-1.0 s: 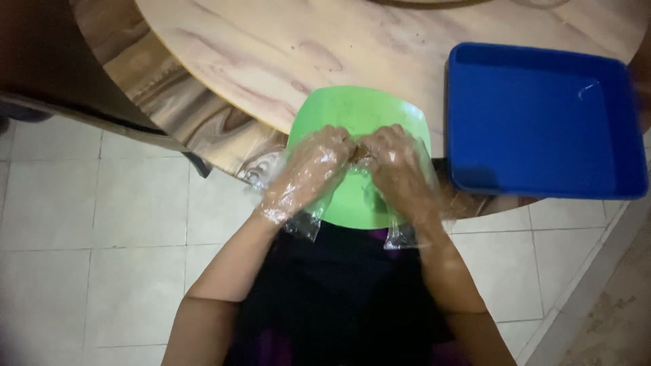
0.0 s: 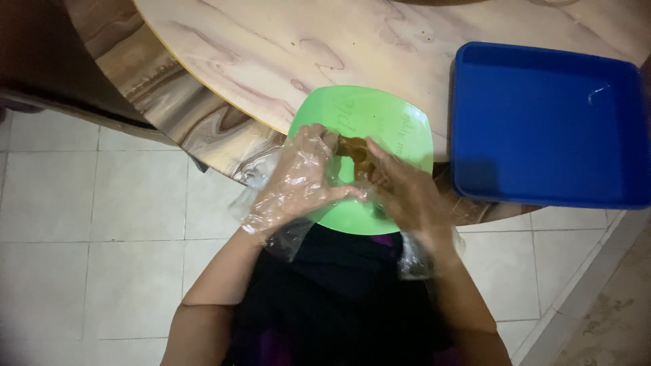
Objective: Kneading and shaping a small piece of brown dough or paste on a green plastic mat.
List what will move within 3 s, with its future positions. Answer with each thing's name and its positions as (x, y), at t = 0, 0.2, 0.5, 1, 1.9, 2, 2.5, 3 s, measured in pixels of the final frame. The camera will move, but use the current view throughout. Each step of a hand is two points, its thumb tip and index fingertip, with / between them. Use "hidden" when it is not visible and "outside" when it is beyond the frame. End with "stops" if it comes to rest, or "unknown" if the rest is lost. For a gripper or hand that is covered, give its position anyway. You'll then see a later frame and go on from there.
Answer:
left hand: (370, 194)/(337, 151) (376, 198)/(347, 155) (361, 180)/(348, 155) (358, 175)/(348, 157) (354, 176)/(355, 155) (351, 180)/(356, 152) (344, 163)/(339, 160) (340, 154)/(341, 157)
right hand: (369, 191)/(364, 137) (361, 180)/(356, 128) (358, 168)/(352, 147) (361, 171)/(356, 148) (375, 147)/(369, 137) (370, 185)/(356, 143) (374, 177)/(355, 150) (420, 180)/(415, 173)

